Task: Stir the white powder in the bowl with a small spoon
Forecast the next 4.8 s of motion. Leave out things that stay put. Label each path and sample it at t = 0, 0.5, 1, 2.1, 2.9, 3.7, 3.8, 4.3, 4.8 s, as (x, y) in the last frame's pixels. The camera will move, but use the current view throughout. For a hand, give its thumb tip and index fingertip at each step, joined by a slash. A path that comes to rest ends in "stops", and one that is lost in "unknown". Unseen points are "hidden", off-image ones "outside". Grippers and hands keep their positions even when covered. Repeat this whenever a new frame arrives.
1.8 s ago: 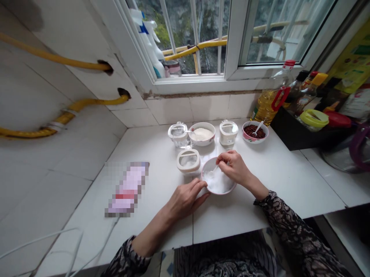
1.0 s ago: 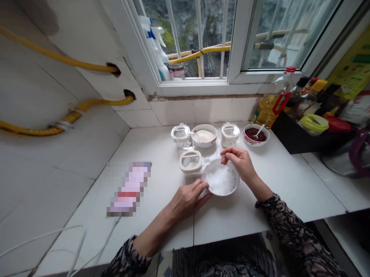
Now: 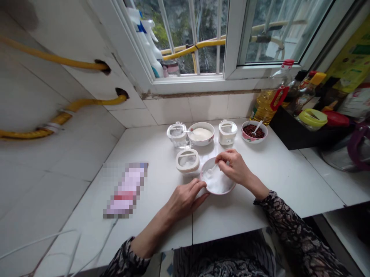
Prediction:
small white plastic spoon: (213, 168) (214, 166) (194, 161) (212, 168) (214, 168) (215, 168) (216, 168) (215, 168) (203, 153)
right hand: (221, 161)/(215, 166) (225, 156)/(220, 158) (211, 162)/(201, 163) (220, 161)/(215, 166) (224, 159)/(220, 162) (223, 159)/(220, 163) (223, 159)/(219, 163) (224, 159)/(219, 162) (217, 153)/(212, 153)

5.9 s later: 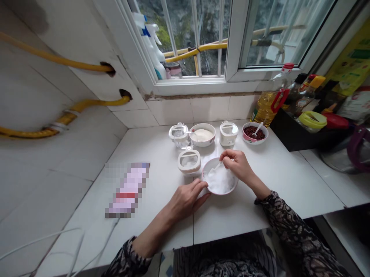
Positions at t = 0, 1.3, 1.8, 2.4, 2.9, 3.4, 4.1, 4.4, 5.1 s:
small white plastic spoon: (217, 167) (216, 172) (216, 167) (210, 156) (211, 159) (214, 169) (214, 168) (210, 156) (213, 168)
right hand: (225, 159)/(220, 162) (221, 163)/(218, 167) (223, 159)/(220, 164) (222, 153)/(218, 153) (222, 156)/(216, 157) (221, 162)/(217, 167) (224, 160)/(220, 163) (221, 153)/(217, 153) (222, 161)/(218, 163)

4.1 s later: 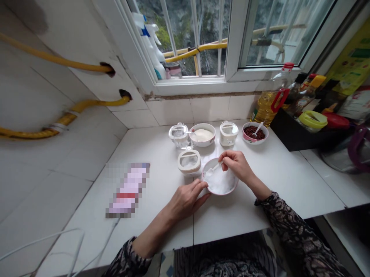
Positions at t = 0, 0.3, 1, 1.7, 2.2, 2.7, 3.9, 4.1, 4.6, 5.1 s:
small white plastic spoon: (214, 168) (210, 156) (213, 168) (210, 173) (211, 171) (213, 168) (214, 166) (215, 164) (215, 169) (213, 171)
right hand: (224, 160)/(219, 163) (221, 153)/(216, 153) (222, 161)/(218, 164) (214, 166)/(211, 172) (214, 165)/(211, 170) (219, 162)/(214, 165) (224, 156)/(221, 158) (225, 154)/(222, 156) (222, 161)/(217, 166) (220, 163)/(215, 170)

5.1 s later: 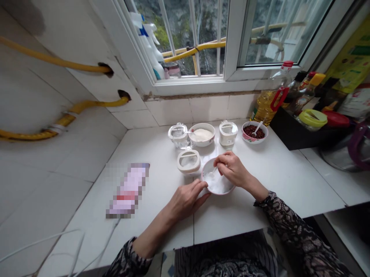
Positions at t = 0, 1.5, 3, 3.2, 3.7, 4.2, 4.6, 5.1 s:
small white plastic spoon: (213, 171) (212, 171) (212, 172) (214, 169) (216, 167) (217, 167) (217, 166) (206, 153)
right hand: (220, 163)/(215, 169) (218, 164)/(215, 169) (219, 164)/(215, 169) (221, 161)/(218, 166) (225, 156)/(222, 158) (224, 157)/(221, 161) (224, 157)/(221, 160) (219, 151)/(215, 151)

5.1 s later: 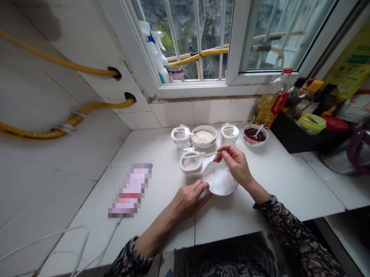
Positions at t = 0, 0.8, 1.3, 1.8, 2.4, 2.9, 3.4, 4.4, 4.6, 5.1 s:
small white plastic spoon: (208, 155) (213, 171) (216, 167) (215, 159) (213, 158) (215, 172) (217, 169) (209, 153) (197, 160) (222, 162)
right hand: (221, 152)/(217, 153) (220, 164)/(215, 169) (226, 158)/(223, 159) (225, 153)/(222, 154) (223, 157)/(217, 159) (221, 164)/(218, 170) (226, 159)/(223, 161) (222, 152)/(215, 151) (213, 162)/(203, 161) (230, 154)/(226, 156)

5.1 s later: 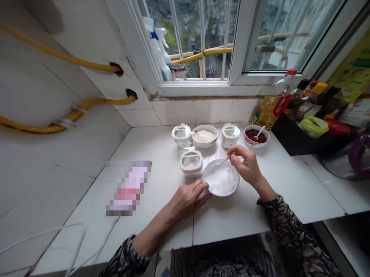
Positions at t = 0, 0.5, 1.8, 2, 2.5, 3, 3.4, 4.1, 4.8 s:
small white plastic spoon: (223, 162) (216, 169) (214, 161) (216, 168) stops
right hand: (231, 154)/(227, 156) (224, 161)/(220, 165) (226, 157)/(221, 158) (224, 162)/(220, 165) (224, 162)/(220, 164) (226, 162)/(222, 165) (224, 161)/(220, 165) (225, 161)/(222, 162) (225, 161)/(223, 162)

